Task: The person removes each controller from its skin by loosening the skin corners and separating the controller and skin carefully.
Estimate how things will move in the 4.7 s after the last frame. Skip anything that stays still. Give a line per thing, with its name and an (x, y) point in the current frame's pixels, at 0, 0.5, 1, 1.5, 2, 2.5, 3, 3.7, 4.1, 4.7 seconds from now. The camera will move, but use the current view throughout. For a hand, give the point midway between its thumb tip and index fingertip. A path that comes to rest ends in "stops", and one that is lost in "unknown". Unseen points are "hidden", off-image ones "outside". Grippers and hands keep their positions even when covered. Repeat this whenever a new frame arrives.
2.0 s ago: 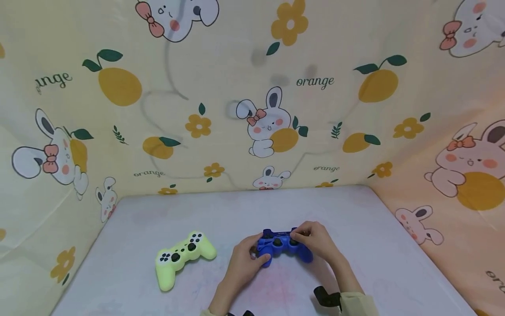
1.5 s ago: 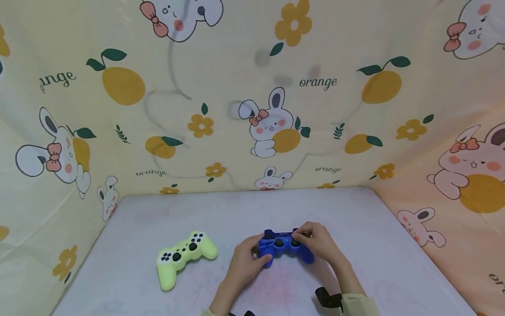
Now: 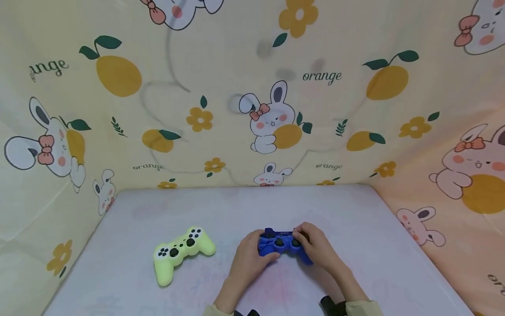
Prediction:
left hand: (276, 241) (280, 239) (280, 238) (280, 237) (279, 238) (279, 239) (279, 239) (287, 236) (286, 236) (284, 239)

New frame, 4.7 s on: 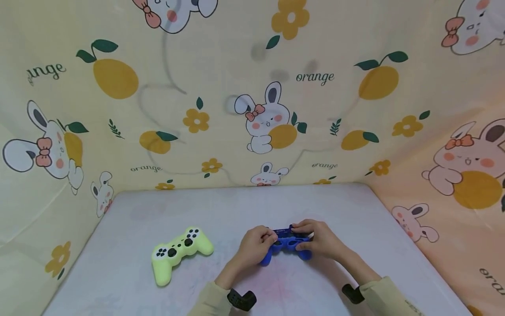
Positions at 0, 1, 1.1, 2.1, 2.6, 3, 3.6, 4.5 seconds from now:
left hand: (281, 238) (280, 241) (278, 241) (270, 250) (269, 252) stops
right hand: (298, 238) (297, 238) (298, 238) (307, 247) stops

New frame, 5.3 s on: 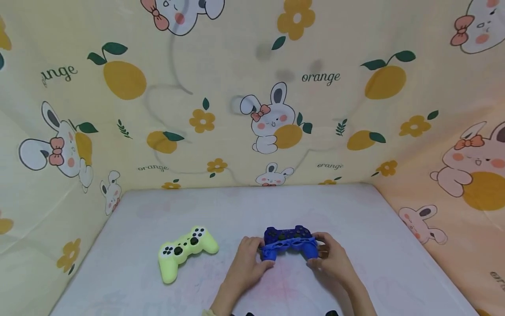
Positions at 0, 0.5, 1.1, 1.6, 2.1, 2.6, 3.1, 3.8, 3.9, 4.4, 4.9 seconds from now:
right hand: (314, 248) (313, 250) (315, 254) (314, 250) (313, 258) (314, 259) (311, 254) (313, 258) (313, 258) (313, 252) (314, 253)

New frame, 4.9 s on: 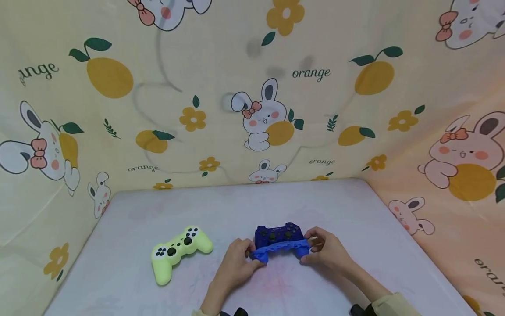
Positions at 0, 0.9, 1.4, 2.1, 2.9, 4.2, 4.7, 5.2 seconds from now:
dark blue game controller: (279, 234) (264, 231) stops
left hand: (264, 258) (271, 258) (272, 251) (275, 254) (278, 263) (278, 256) stops
right hand: (308, 249) (289, 252) (289, 252) (291, 248) stops

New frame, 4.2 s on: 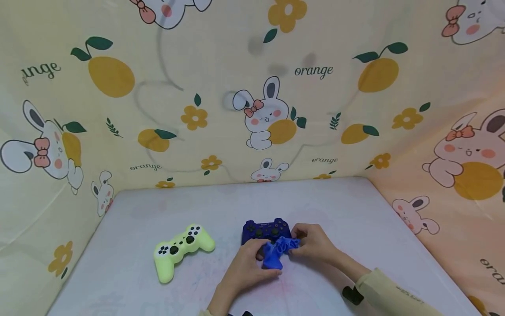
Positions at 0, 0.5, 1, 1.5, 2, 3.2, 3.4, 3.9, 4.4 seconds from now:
right hand: (296, 246) (295, 246) (294, 248) (294, 246) (295, 244) (301, 241) (303, 241) (301, 242) (306, 244)

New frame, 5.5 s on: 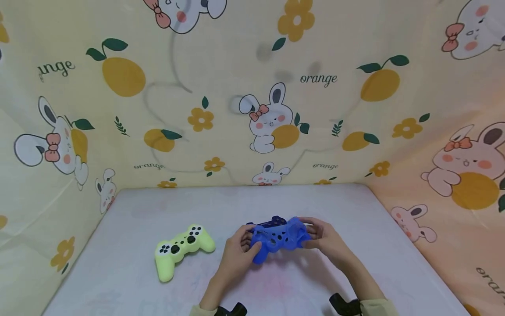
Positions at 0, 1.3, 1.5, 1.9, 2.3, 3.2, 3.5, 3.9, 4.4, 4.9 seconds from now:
blue silicone controller skin: (280, 237) (282, 237) (282, 240) (284, 244) (284, 245) (290, 244) (290, 242) (292, 244) (306, 248) (317, 246)
left hand: (265, 235) (264, 233) (266, 236) (268, 238) (269, 238) (274, 238) (274, 239) (277, 241) (292, 244) (303, 242)
right hand: (302, 232) (309, 242) (308, 242) (308, 241) (310, 244) (313, 243) (312, 240) (316, 244) (328, 246) (340, 246)

